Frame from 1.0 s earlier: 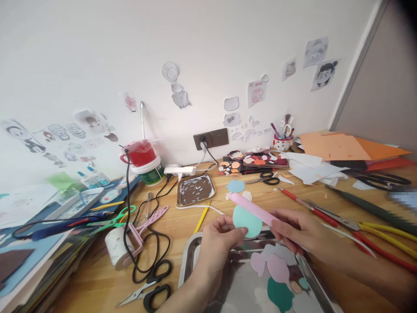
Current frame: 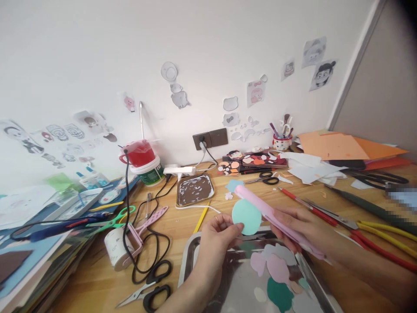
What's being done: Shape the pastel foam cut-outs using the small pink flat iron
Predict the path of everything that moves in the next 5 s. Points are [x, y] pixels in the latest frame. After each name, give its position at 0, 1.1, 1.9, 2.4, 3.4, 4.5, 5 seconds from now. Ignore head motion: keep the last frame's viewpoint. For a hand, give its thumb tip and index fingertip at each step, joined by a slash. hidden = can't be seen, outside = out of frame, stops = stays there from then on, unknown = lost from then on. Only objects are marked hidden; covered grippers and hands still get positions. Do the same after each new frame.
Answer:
mint green foam oval: [246, 217] [246, 217] [226, 214] [226, 214] [222, 212] stops
small pink flat iron: [274, 217] [268, 223] [285, 211] [287, 206] [171, 167] [21, 175] [26, 167]
left hand: [243, 223]/[239, 226] [243, 222]/[238, 228] [225, 213]/[219, 210] [223, 210]/[227, 213] [188, 185]/[196, 183] [55, 173]/[70, 170] [73, 171]/[85, 168]
right hand: [272, 212]/[279, 236] [266, 224]/[276, 243] [284, 197]/[272, 223] [292, 195]/[271, 206] [267, 215]/[272, 227] [205, 217]/[201, 216] unknown

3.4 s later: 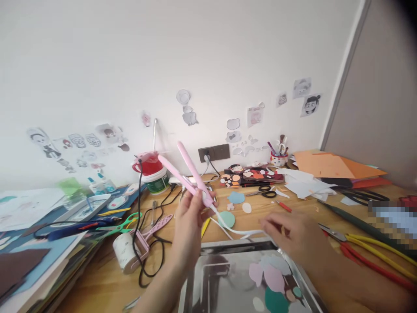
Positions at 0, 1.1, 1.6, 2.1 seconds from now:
small pink flat iron: [189, 177] [79, 177] [88, 171] [225, 202]
yellow craft knife: [205, 227] hidden hidden [284, 191]
left hand: [202, 192]/[207, 191] [102, 177]/[111, 175] [117, 176]/[123, 174] [231, 214]/[235, 214]
right hand: [264, 220]/[269, 232] [209, 224]/[206, 224] unknown

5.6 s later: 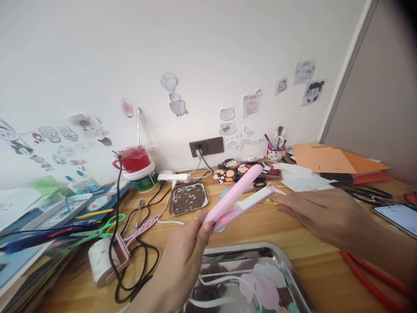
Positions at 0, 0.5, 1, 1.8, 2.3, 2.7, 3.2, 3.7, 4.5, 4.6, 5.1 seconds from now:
small pink flat iron: [232, 204] [232, 203] [233, 203] [232, 201] [232, 203] [237, 207] [238, 210] [242, 210] [241, 215] [242, 217] [253, 248]
yellow craft knife: hidden hidden [273, 201] [277, 200] [280, 192] [271, 206] [272, 208] [271, 210] [299, 184] [307, 174] [279, 221]
left hand: [210, 224]/[217, 223] [211, 224]/[217, 219] [210, 226]/[215, 217] [208, 223]/[215, 219] [207, 221]/[211, 216] [215, 228]/[217, 220] [219, 234]/[223, 231] [220, 237]/[223, 232] [217, 226]/[220, 241] [215, 224]/[216, 245] [221, 234]/[219, 254]

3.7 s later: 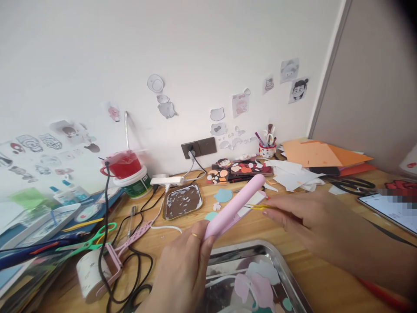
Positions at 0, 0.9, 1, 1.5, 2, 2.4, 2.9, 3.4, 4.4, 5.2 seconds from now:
mint green foam oval: [211, 218] [211, 218] [211, 218] [211, 218] [211, 218] [211, 218] [211, 218] [211, 218] [211, 218] [202, 227]
small pink flat iron: [232, 210] [231, 215] [233, 217] [244, 248] [247, 249] [243, 250] [245, 252] [245, 249] [275, 172] [260, 176]
yellow craft knife: [260, 208] [285, 180] [292, 171] [268, 218] [267, 196] [269, 221] [267, 213] [266, 189] [275, 225] [275, 225]
left hand: [210, 240]/[215, 234] [207, 228]/[211, 243] [206, 226]/[208, 248] [212, 236]/[210, 256] [212, 238]/[210, 261] [211, 239]/[213, 259] [212, 239]/[210, 259] [212, 238]/[212, 260] [217, 225]/[210, 217] [212, 228]/[206, 211]
right hand: [271, 209]/[265, 213] [295, 180]/[289, 185] [297, 176]/[289, 179] [279, 217]/[269, 216] [274, 201]/[267, 199] [280, 220]/[268, 218] [275, 214]/[267, 213] [273, 193]/[269, 195] [277, 177]/[260, 177] [269, 179]/[251, 183]

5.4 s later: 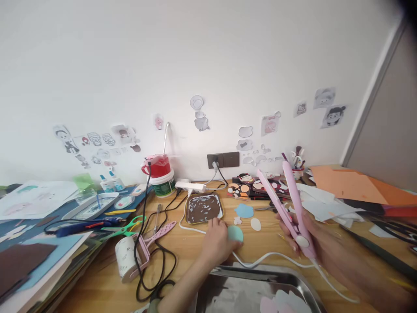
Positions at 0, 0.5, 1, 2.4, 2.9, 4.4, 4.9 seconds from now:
mint green foam oval: [235, 235] [236, 230] [248, 222] [270, 229] [267, 226] [263, 228] [266, 233]
small pink flat iron: [291, 210] [300, 224] [299, 229] [285, 242] [295, 232] [297, 229] [287, 245]
left hand: [241, 245]/[229, 229] [240, 243]/[231, 217] [254, 227]/[251, 226] [269, 238]/[262, 243] [264, 234]/[258, 239] [264, 239]/[261, 242] [259, 230]/[258, 241]
right hand: [301, 213]/[281, 214] [311, 231]/[292, 230] [306, 232]/[300, 250] [293, 248]/[296, 265] [300, 236]/[308, 258] [301, 232]/[301, 251] [292, 246]/[299, 268]

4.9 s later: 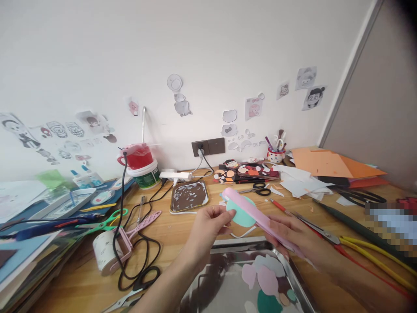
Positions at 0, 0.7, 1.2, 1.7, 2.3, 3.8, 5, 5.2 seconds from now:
mint green foam oval: [241, 211] [238, 208] [240, 207] [242, 209] [237, 207] [239, 209] [233, 205] [237, 208]
small pink flat iron: [262, 220] [266, 217] [262, 221] [264, 224] [267, 218] [264, 216] [270, 213] [261, 224]
left hand: [235, 209]/[235, 219] [242, 220]/[239, 223] [240, 218]/[239, 223] [247, 223]/[243, 228] [236, 217]/[235, 216] [242, 220]/[238, 220] [237, 215]/[235, 216] [240, 217]/[238, 219]
right hand: [266, 220]/[271, 239] [268, 216]/[274, 234] [264, 222]/[270, 238] [263, 223]/[269, 238] [267, 219]/[269, 231] [267, 220]/[274, 236] [270, 214]/[274, 229] [265, 228]/[269, 242]

